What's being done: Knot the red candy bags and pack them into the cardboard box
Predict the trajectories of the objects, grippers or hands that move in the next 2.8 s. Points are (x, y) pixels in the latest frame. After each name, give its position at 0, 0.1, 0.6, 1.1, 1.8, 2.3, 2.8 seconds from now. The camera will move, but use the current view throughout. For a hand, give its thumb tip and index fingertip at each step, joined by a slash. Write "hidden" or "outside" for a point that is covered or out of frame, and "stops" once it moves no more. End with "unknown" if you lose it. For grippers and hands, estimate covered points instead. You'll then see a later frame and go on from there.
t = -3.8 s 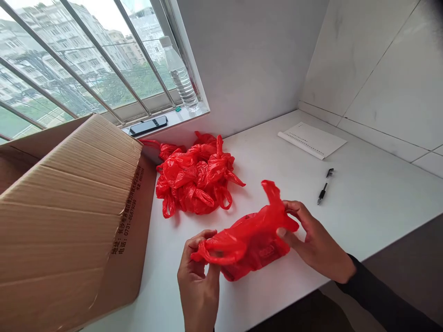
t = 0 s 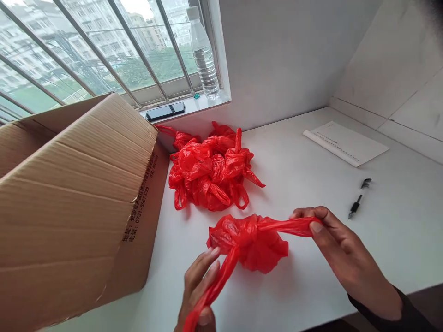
red plastic candy bag: (251, 243) (250, 243) (260, 264) (259, 266) (256, 271) (261, 267) (261, 272)
right hand: (310, 223)/(301, 225) (308, 224)/(298, 226) (307, 203)/(310, 227) (271, 231)/(260, 228) (287, 230)/(278, 258) (262, 277)/(252, 242) (290, 236)/(270, 237)

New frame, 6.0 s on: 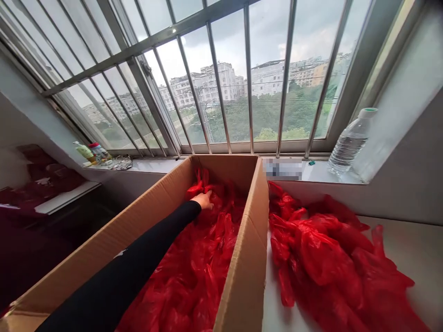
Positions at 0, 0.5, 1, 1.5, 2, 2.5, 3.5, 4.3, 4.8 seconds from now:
red plastic candy bag: (206, 191) (227, 197) (227, 197) (227, 197) (227, 197) (227, 197) hidden hidden hidden
red plastic candy bag: (379, 281) (379, 281) (379, 281) (379, 281) (379, 281) (379, 281) outside outside outside

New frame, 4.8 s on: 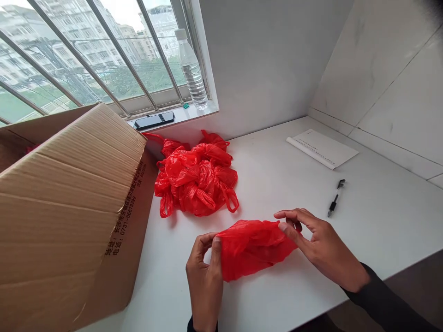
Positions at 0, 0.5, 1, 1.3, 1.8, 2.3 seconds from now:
red plastic candy bag: (253, 247) (252, 246) (253, 246) (261, 239) (257, 243) (251, 248)
left hand: (220, 239)/(221, 235) (212, 235)/(214, 229) (216, 232)/(218, 234) (235, 232)/(235, 217) (223, 231)/(229, 228) (213, 259)/(213, 260)
right hand: (281, 225)/(274, 219) (292, 218)/(289, 219) (291, 213)/(298, 232) (278, 220)/(276, 206) (274, 220)/(276, 207) (298, 260)/(294, 266)

